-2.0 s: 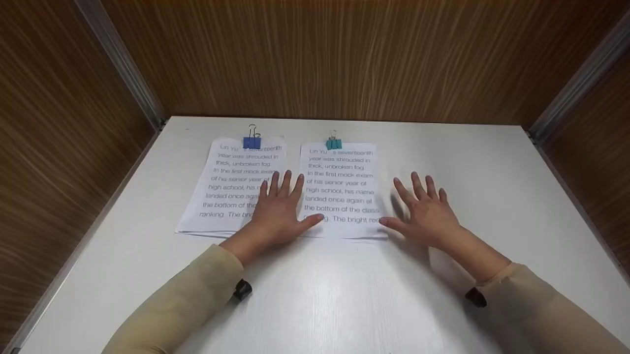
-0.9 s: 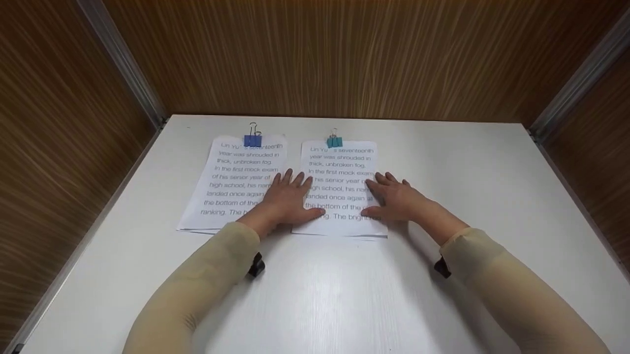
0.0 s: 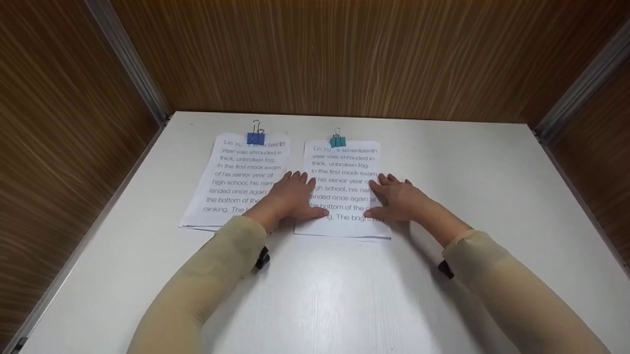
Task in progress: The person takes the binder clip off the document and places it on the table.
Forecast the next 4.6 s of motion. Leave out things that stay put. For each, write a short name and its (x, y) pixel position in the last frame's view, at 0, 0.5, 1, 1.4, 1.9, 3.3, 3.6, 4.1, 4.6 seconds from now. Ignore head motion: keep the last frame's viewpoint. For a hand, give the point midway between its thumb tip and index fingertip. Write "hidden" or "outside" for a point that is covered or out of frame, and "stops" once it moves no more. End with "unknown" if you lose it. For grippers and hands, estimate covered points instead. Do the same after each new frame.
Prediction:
stack of printed white sheets: (343, 186) (345, 194) (349, 204) (353, 211) (358, 222) (362, 228) stops
teal binder clip: (338, 141) (340, 147) (344, 153) (347, 159) (350, 168) (354, 173) stops

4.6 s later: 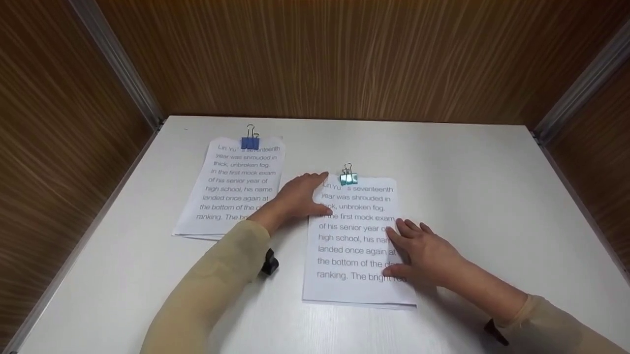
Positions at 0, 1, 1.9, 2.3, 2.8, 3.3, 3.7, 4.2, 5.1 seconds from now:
teal binder clip: (348, 179) (348, 179) (354, 167) (359, 167) (362, 168) (366, 170) (367, 169) (374, 157) (455, 170)
left hand: (335, 189) (332, 184) (334, 177) (337, 176) (339, 178) (343, 179) (343, 178) (341, 182) (338, 182)
right hand: (391, 248) (390, 247) (401, 200) (396, 159) (377, 150) (370, 150) (369, 150) (380, 142) (465, 155)

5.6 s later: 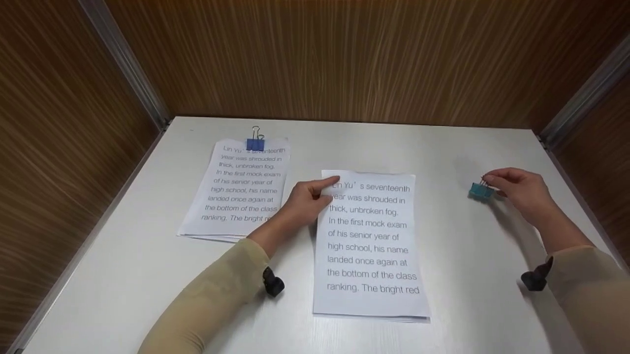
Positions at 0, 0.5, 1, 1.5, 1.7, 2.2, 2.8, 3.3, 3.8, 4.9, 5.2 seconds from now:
stack of printed white sheets: (369, 244) (370, 244) (371, 243) (368, 241) (369, 240) (368, 240) (367, 241) (368, 236) (376, 233) (410, 226) (417, 226)
left hand: (341, 185) (341, 185) (341, 186) (339, 187) (340, 187) (344, 203) (346, 252) (345, 251) (353, 246) (386, 237) (394, 236)
right hand: (489, 174) (494, 181) (491, 179) (491, 170) (476, 173) (422, 205) (398, 246) (398, 251) (406, 248) (436, 243) (442, 243)

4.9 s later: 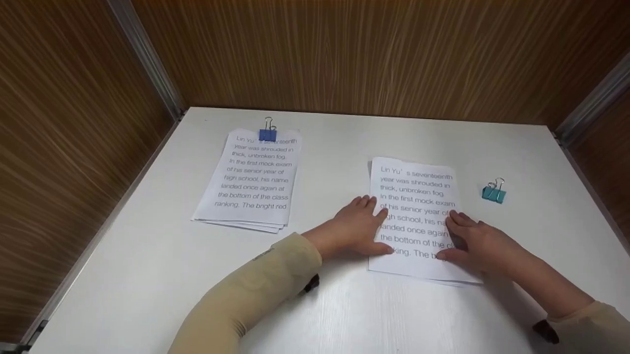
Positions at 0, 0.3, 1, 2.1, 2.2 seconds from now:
stack of printed white sheets: (418, 217) (426, 218) (438, 218) stops
right hand: (444, 235) (451, 235) (465, 236) (450, 225) (438, 220)

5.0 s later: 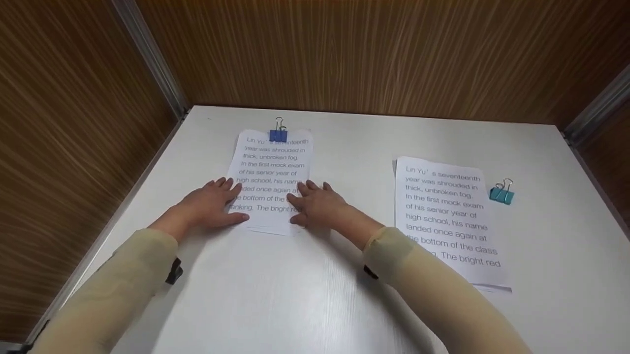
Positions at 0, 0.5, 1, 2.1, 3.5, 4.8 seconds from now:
printed document with blue binder clip: (269, 180) (288, 184) (304, 193) (329, 210) (338, 217) (337, 216)
left hand: (249, 198) (269, 204) (286, 213) (312, 231) (321, 204) (322, 168)
right hand: (294, 204) (315, 212) (334, 222) (363, 242) (377, 251) unknown

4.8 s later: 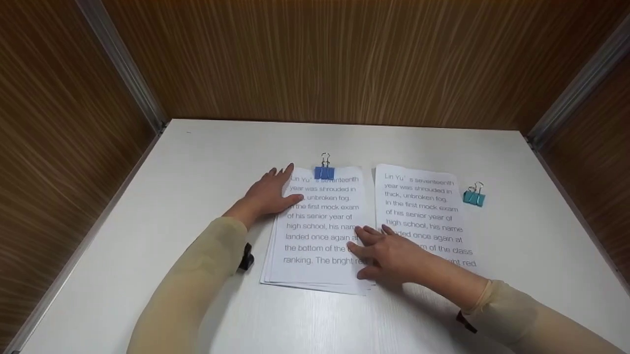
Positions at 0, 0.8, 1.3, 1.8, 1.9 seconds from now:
left hand: (303, 178) (310, 169) (306, 170) (314, 166) (314, 165)

